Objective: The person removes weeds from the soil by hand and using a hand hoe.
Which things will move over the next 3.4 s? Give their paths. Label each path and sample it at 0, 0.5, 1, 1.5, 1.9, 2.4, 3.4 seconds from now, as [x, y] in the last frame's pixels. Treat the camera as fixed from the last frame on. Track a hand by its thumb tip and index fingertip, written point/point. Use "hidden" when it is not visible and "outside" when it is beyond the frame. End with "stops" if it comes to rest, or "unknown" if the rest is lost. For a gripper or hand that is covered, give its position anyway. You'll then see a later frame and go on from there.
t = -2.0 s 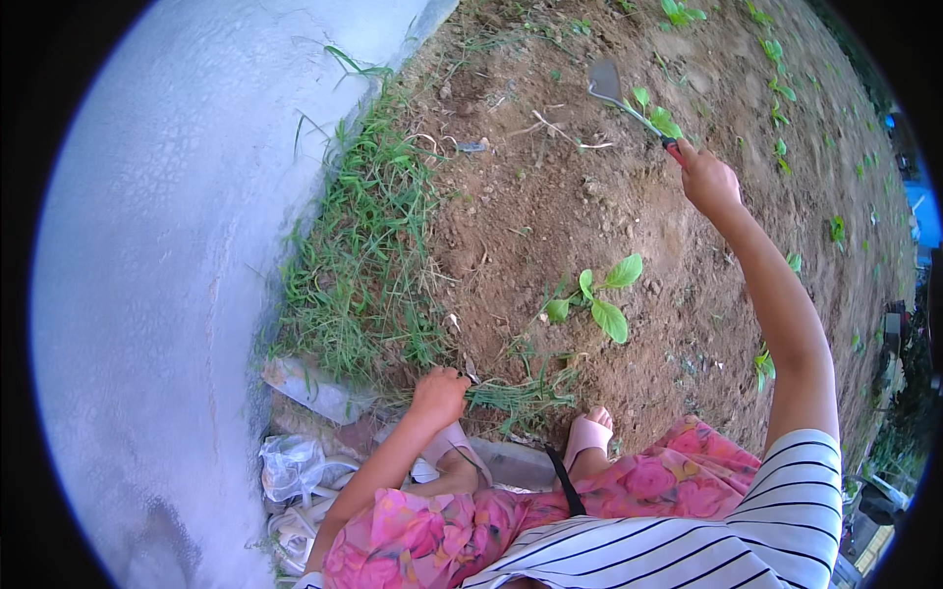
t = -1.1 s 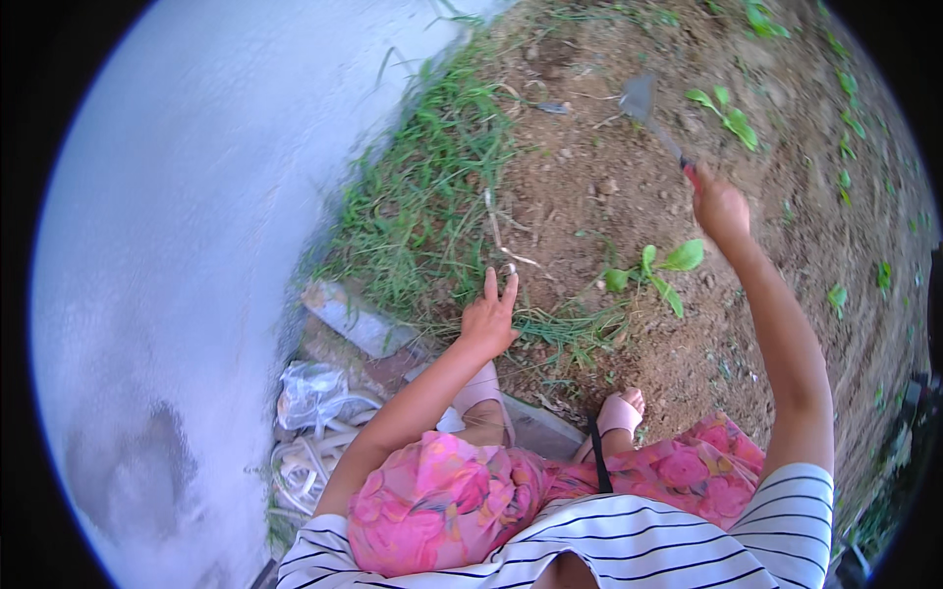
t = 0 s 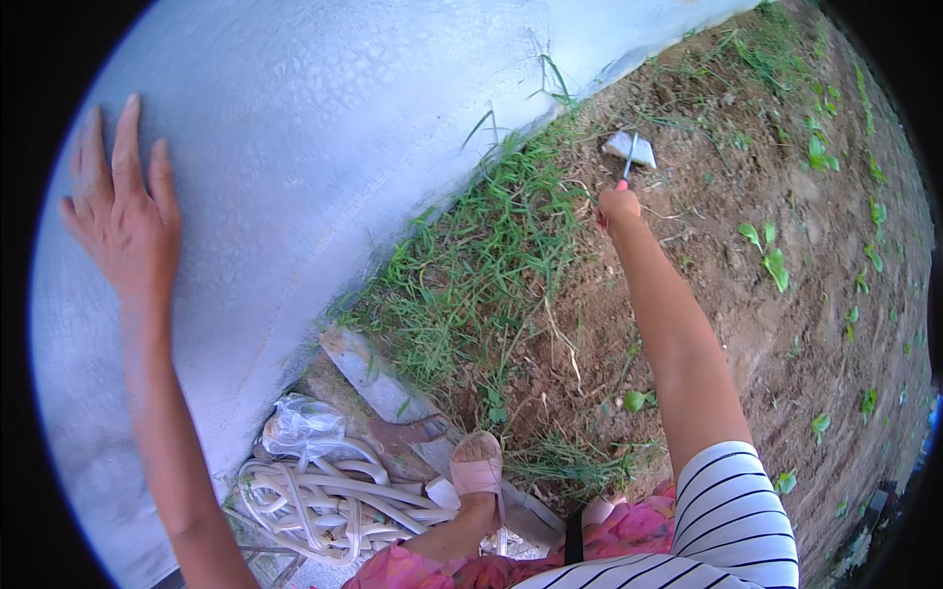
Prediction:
hand hoe with red handle: [628, 166] [572, 195] [630, 334] [625, 137] [533, 216] [603, 309] [621, 299]
left hand: [159, 151]/[145, 107] [167, 143]/[148, 98] [175, 141]/[154, 92] [176, 148]/[154, 98] [161, 164]/[139, 116] [178, 146]/[159, 94] [189, 141]/[170, 87]
right hand: [602, 195]/[601, 203] [550, 237]/[558, 244] [649, 393]/[660, 383] [582, 154]/[581, 162] [520, 267]/[528, 270] [635, 379]/[647, 371] [625, 364]/[630, 371]

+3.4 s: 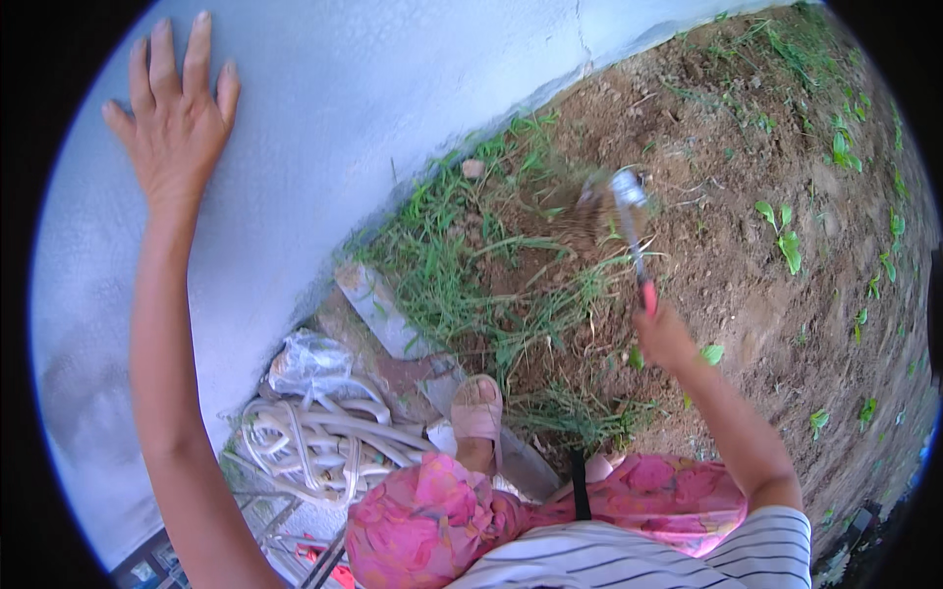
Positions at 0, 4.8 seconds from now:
hand hoe with red handle: [637, 253] [492, 327]
right hand: [635, 318]/[639, 326] [539, 379]/[546, 372]

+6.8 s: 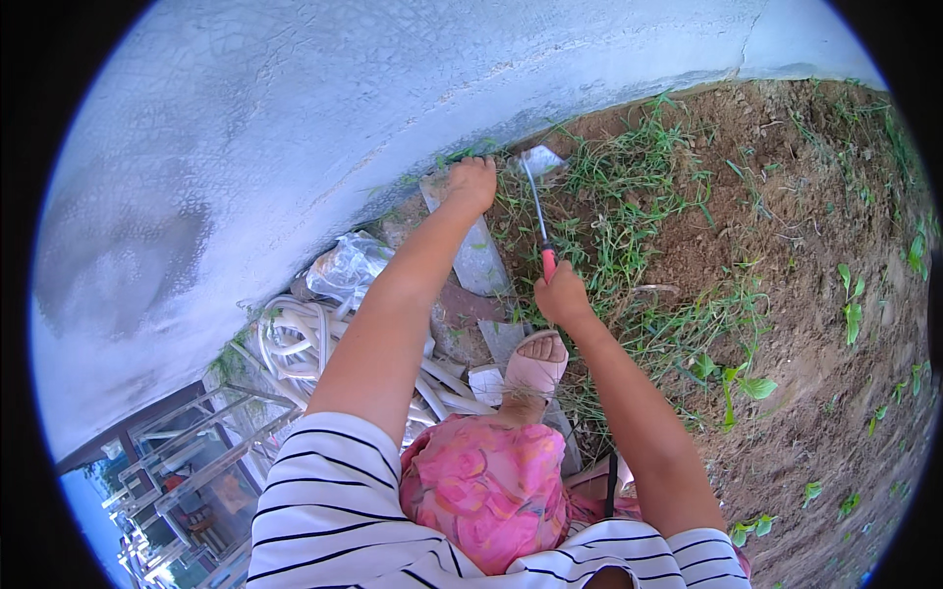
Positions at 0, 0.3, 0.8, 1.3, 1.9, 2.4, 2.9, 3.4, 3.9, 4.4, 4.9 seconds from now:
hand hoe with red handle: [542, 221] [542, 250] [747, 271] [791, 346] [779, 330] [793, 328] [794, 339] [797, 333] [795, 336] [793, 317] [794, 322]
bunch of green grassy weeds: [619, 214] [619, 214] [619, 214] [597, 149] [615, 239] [648, 161] [679, 153] [781, 263] [770, 264] [775, 193] [753, 214]
left hand: [483, 182]/[482, 163] [487, 184]/[485, 185] [535, 195]/[546, 176] [559, 132]/[559, 128] [570, 257]/[571, 232] [590, 165]/[561, 145] [645, 175]/[604, 148] [735, 258]/[746, 248] [730, 332]/[739, 298] [647, 136]/[657, 125] [701, 256]/[706, 213]
right hand: [542, 281]/[560, 276] [552, 321]/[564, 317] [748, 363]/[757, 360] [768, 431]/[773, 435] [765, 426]/[773, 426] [771, 424]/[780, 425] [794, 395]/[805, 387] [801, 385]/[806, 381] [803, 373]/[805, 369] stops

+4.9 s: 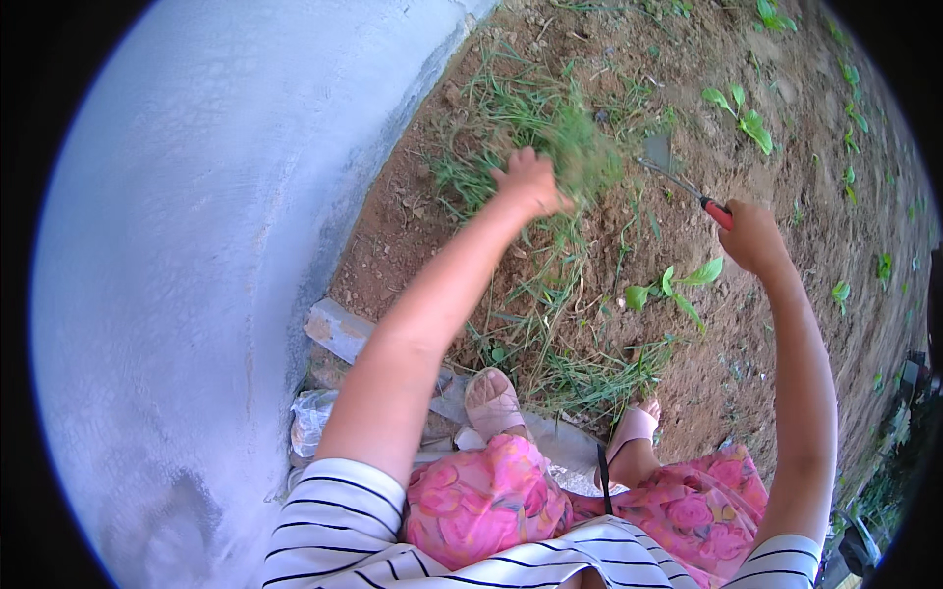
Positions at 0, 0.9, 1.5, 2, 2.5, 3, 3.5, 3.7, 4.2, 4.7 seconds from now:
hand hoe with red handle: [690, 188] [685, 187] [691, 191] [682, 190] [703, 128] [475, 302] [645, 157] [654, 174] [696, 176] [700, 215]
bunch of green grassy weeds: [548, 147] [483, 173] [447, 228] [399, 251] [382, 243] [389, 278] [428, 221] [444, 236] [523, 172] [420, 251]
left hand: [559, 205]/[536, 163] [442, 206]/[434, 197] [430, 252]/[434, 246] [393, 280]/[385, 268] [368, 269]/[353, 255] [391, 315]/[400, 286] [420, 223]/[407, 195] [435, 265]/[424, 235] [514, 180]/[515, 143] [392, 267]/[392, 240]
right hand: [728, 227]/[731, 222] [730, 224]/[732, 218] [730, 232]/[733, 221] [721, 240]/[723, 232] [732, 202]/[738, 197] [557, 326]/[543, 302] [673, 237]/[675, 227] [681, 262]/[687, 246] [715, 262]/[726, 244] [723, 295]/[732, 273]

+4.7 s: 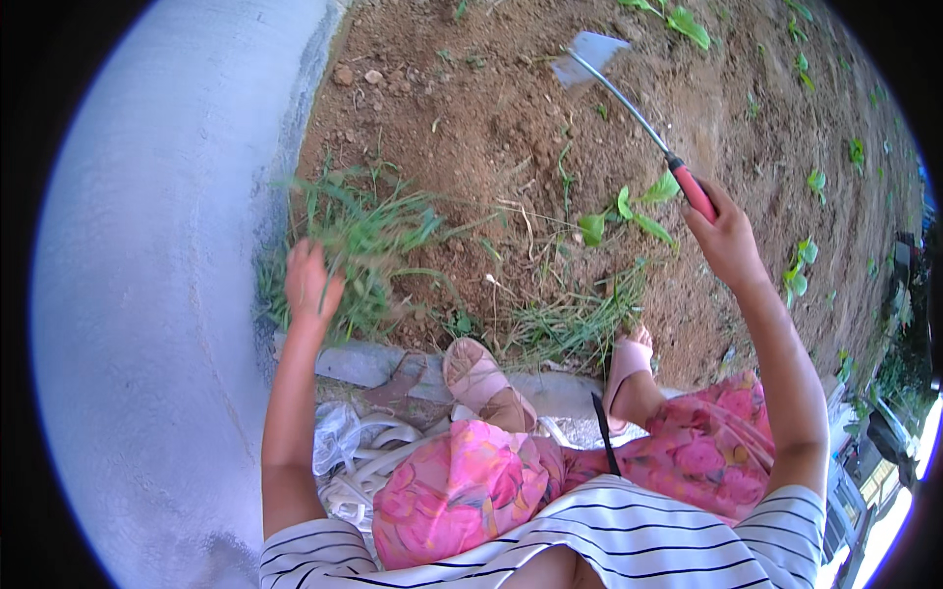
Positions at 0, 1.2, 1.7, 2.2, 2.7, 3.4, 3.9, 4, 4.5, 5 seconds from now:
hand hoe with red handle: [644, 125] [650, 139] [584, 203] [573, 185] [518, 230] stops
bunch of green grassy weeds: [357, 243] [291, 146] [431, 140] [385, 130] [373, 184] [431, 179] [434, 177] [438, 175] [437, 175] [431, 181]
left hand: [333, 268]/[324, 242] [276, 166]/[244, 150] [429, 182]/[411, 148] [352, 163]/[329, 141] [386, 223]/[347, 209] [440, 213]/[419, 200] [442, 214]/[423, 199] [445, 215]/[424, 198] [441, 222]/[418, 199] [438, 224]/[411, 199]
right hand: [689, 208]/[696, 182] [707, 228]/[711, 201] [636, 299]/[643, 275] [585, 274]/[588, 274] [626, 237]/[634, 233] [622, 219]/[627, 216] [618, 244]/[618, 231] [622, 229]/[622, 218] [604, 169]/[600, 161] [623, 194]/[622, 186]

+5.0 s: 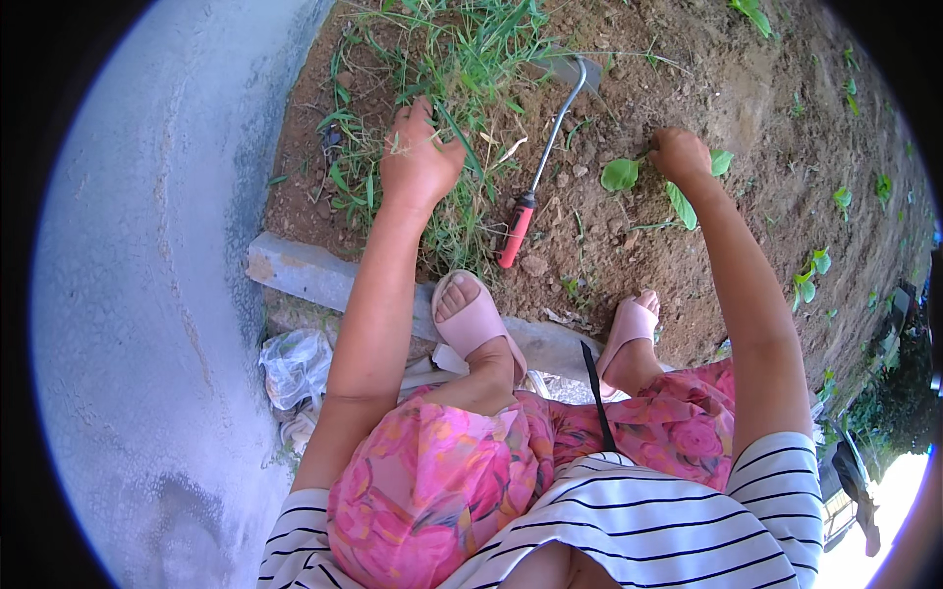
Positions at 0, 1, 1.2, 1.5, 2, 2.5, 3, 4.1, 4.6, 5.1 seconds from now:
hand hoe with red handle: [541, 163] [541, 163] [541, 163] [541, 163] [541, 163] [547, 157] [547, 151] [547, 96] [564, 167] [639, 295]
bunch of green grassy weeds: [457, 88] [459, 86] [458, 86] [459, 84] [446, 80] [245, 124] [205, 226] hidden hidden [131, 85]
left hand: [456, 135]/[430, 105] [453, 141]/[432, 108] [453, 140]/[431, 109] [456, 141]/[431, 108] [442, 134]/[422, 107] [248, 157]/[211, 145] [229, 273]/[205, 264] unknown
right hand: [657, 151]/[656, 144] [646, 168]/[647, 158] [643, 164]/[647, 159] [647, 155]/[648, 154] [608, 152]/[605, 140] [543, 202]/[557, 198] [521, 206]/[543, 204] [519, 116]/[500, 149] [543, 261]/[525, 283] [619, 377]/[586, 398]

